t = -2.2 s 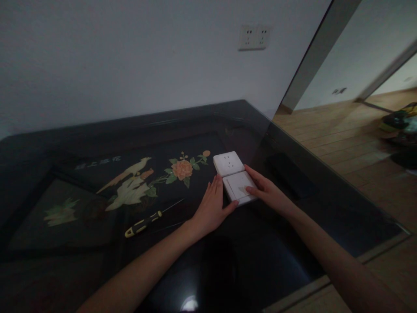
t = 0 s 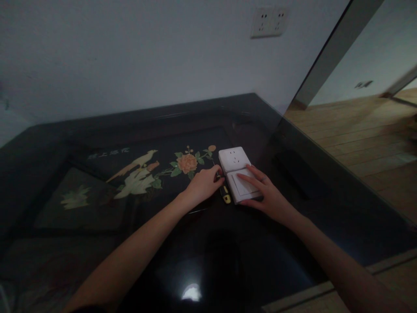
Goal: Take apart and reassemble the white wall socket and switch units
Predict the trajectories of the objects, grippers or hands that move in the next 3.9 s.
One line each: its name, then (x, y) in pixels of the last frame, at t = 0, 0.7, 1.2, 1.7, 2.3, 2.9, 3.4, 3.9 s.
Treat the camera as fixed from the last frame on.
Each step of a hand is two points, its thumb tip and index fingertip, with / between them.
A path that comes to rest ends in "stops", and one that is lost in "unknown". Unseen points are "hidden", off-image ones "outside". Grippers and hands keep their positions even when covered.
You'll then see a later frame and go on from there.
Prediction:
left hand: (223, 179)/(224, 176) (180, 209)/(187, 207) (168, 238)/(166, 243) (173, 243)/(168, 247) (176, 250)/(170, 253) (174, 249)/(171, 253) (177, 248)/(170, 253) (177, 247)/(171, 251)
right hand: (242, 201)/(237, 176) (250, 189)/(245, 170) (175, 231)/(180, 238) (180, 235)/(186, 241) (178, 240)/(185, 244) (180, 241)/(185, 244) stops

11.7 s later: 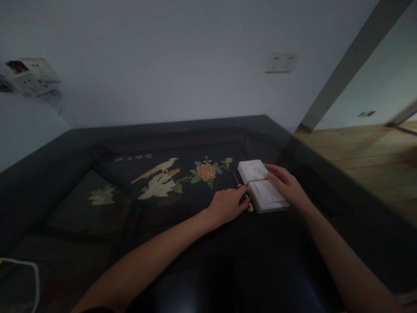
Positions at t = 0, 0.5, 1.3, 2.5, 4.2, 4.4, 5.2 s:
white wall socket unit: (253, 170) (240, 174) (196, 181) stops
white wall switch unit: (268, 196) (255, 199) (202, 211) (197, 243) (197, 229) stops
yellow and black screwdriver: (243, 193) (219, 199) (171, 214) (165, 212) (202, 157) (200, 160) (196, 169)
left hand: (249, 199)/(248, 193) (228, 203)/(224, 202) (177, 223)/(181, 217) (201, 274)/(188, 209) (194, 221)/(194, 205) (196, 218)/(195, 203) (196, 217)/(196, 208)
right hand: (269, 173)/(265, 166) (248, 182)/(243, 173) (219, 199)/(215, 189) (207, 271)/(207, 221) (199, 157)/(212, 115) unknown

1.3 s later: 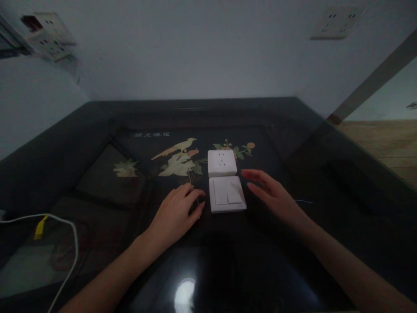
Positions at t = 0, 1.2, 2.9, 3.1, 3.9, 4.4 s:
white wall switch unit: (227, 194) (223, 224) (225, 211) stops
yellow and black screwdriver: (194, 193) (194, 190) (279, 126) (273, 131) (255, 145) (236, 151)
left hand: (200, 203)/(203, 197) (234, 255)/(218, 191) (224, 203)/(222, 187) (226, 201)/(222, 185) (227, 200)/(223, 190) (225, 201)/(224, 191)
right hand: (247, 184)/(240, 174) (230, 250)/(229, 204) (263, 129)/(305, 64) unknown

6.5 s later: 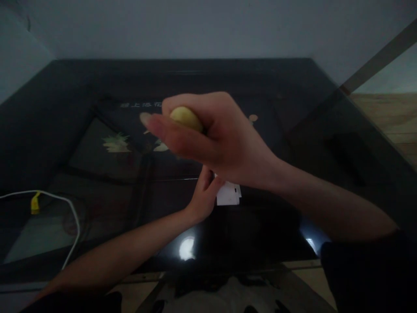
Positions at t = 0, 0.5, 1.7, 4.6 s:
white wall switch unit: (228, 192) (228, 182) (231, 185) (232, 204)
yellow and black screwdriver: (192, 124) (215, 104) (203, 109) (169, 150)
right hand: (154, 126)/(197, 152) (156, 68)/(200, 114) (138, 92)/(197, 131) (126, 163)/(165, 167)

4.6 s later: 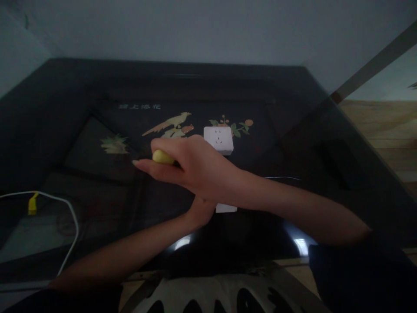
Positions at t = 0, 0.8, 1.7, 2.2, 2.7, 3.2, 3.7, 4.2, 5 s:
white wall switch unit: (226, 207) (226, 189) (226, 199) (223, 193) (221, 187) (207, 178) (207, 186) (212, 190) (213, 194)
yellow and black screwdriver: (168, 159) (281, 179) (274, 148) (189, 191) (266, 183) (300, 179) (254, 168) (257, 172) (295, 183)
white square switch cover frame: hidden hidden hidden (260, 179) (260, 179) (289, 188) (242, 176) (241, 176) (248, 173)
left hand: (220, 182)/(222, 173) (234, 203)/(221, 164) (237, 215)/(226, 174) unknown

